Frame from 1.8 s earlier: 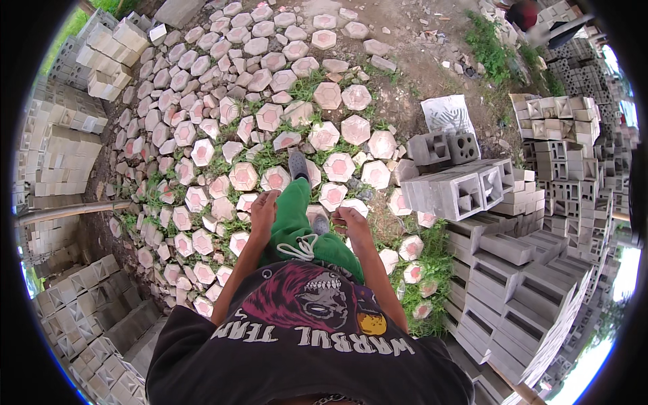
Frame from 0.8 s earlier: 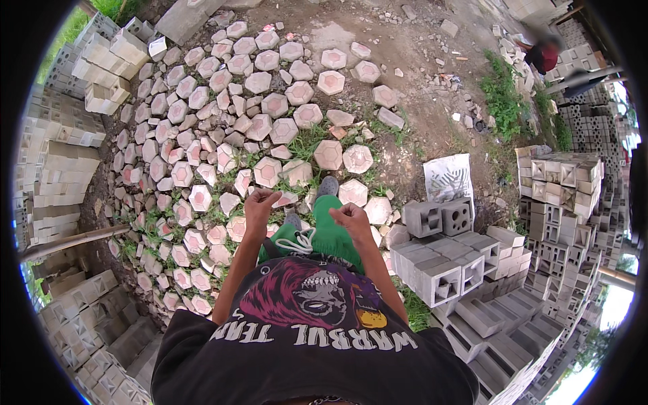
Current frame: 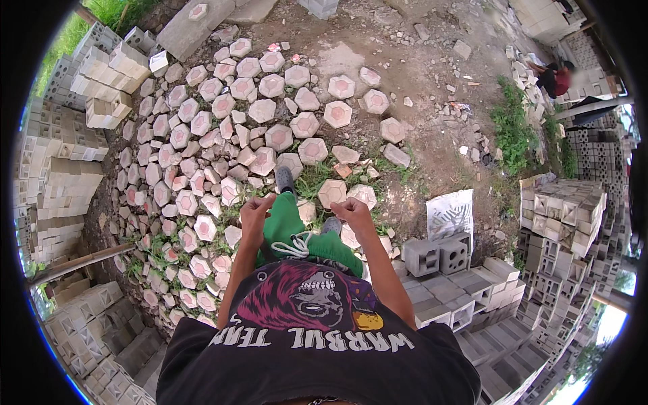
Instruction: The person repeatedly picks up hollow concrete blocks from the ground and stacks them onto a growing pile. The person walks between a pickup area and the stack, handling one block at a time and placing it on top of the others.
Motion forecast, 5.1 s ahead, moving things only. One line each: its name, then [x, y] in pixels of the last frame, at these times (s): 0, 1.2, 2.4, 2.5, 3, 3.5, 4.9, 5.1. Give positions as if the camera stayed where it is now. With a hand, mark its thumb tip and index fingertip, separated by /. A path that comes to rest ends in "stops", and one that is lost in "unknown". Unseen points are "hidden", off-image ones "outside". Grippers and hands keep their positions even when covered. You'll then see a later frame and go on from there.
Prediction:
left hand: [271, 196]/[266, 206] [270, 79]/[275, 82] [329, 17]/[329, 18] [326, 11]/[325, 13] [318, 4]/[317, 4] outside outside outside
right hand: [332, 205]/[341, 212] [330, 63]/[330, 68] [366, 16]/[363, 23] [362, 12]/[360, 18] outside/[356, 4] outside outside outside

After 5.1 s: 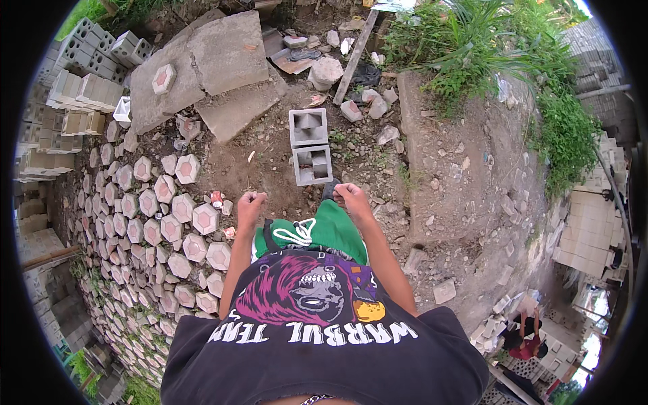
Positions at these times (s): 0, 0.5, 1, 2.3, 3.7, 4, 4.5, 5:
square gray hollow concrete block: [313, 164] [313, 164] [313, 164] [311, 181] [314, 187] [319, 187] [329, 186] [265, 203]
left hand: [265, 196]/[262, 202] [301, 191]/[296, 195] [287, 156]/[287, 159] [283, 178]/[288, 184] [292, 182]/[291, 191] [291, 179]/[292, 194] [286, 184]/[301, 192] [229, 222]/[248, 215]
right hand: [339, 187]/[337, 192] [345, 178]/[346, 182] [339, 170]/[335, 182] [341, 175]/[332, 183] [338, 176]/[330, 183] [346, 173]/[338, 182] [353, 145]/[334, 162] [262, 150]/[262, 165]

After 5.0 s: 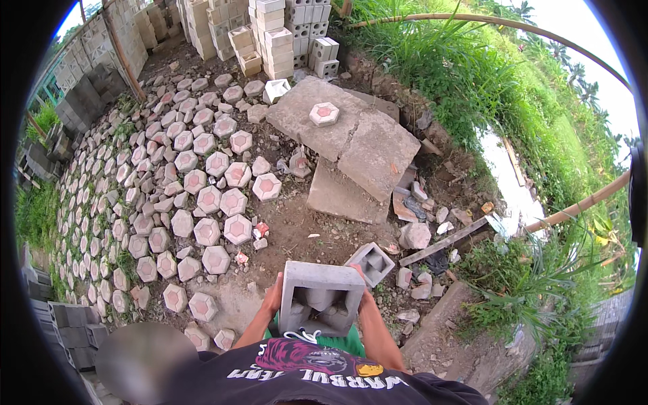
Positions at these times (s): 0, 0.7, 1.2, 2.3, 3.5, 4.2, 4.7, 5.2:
square gray hollow concrete block: [321, 298] [262, 252] [249, 191] [149, 163] [115, 136] [95, 144] [69, 171] [58, 192]
left hand: [278, 275]/[289, 282] [221, 255]/[242, 265] [208, 210]/[227, 215] [129, 188]/[147, 187] [97, 160]/[109, 159] [82, 167]/[93, 164] [62, 197]/[71, 190] [52, 213]/[59, 208]
right hand: [350, 262]/[338, 270] [283, 201]/[262, 221] [261, 145]/[247, 164] [155, 124]/[149, 142] [119, 118]/[117, 129] [100, 124]/[97, 136] [70, 152]/[70, 163] [58, 177]/[59, 185]

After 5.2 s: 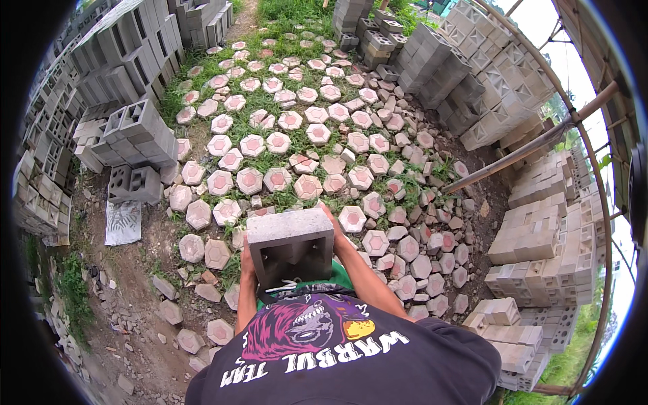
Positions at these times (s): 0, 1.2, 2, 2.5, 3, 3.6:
square gray hollow concrete block: [292, 247] [283, 107] [284, 64] [320, 38] [345, 42] [362, 30]
left hand: [247, 232]/[267, 236] [259, 84]/[267, 101] [268, 43]/[274, 58] [306, 19]/[310, 31] [333, 27]/[333, 39] [358, 15]/[355, 26]
right hand: [326, 202]/[311, 213] [323, 94]/[308, 96] [319, 61]/[307, 62] [347, 37]/[337, 39] [371, 44]/[361, 43] [385, 38]/[377, 37]

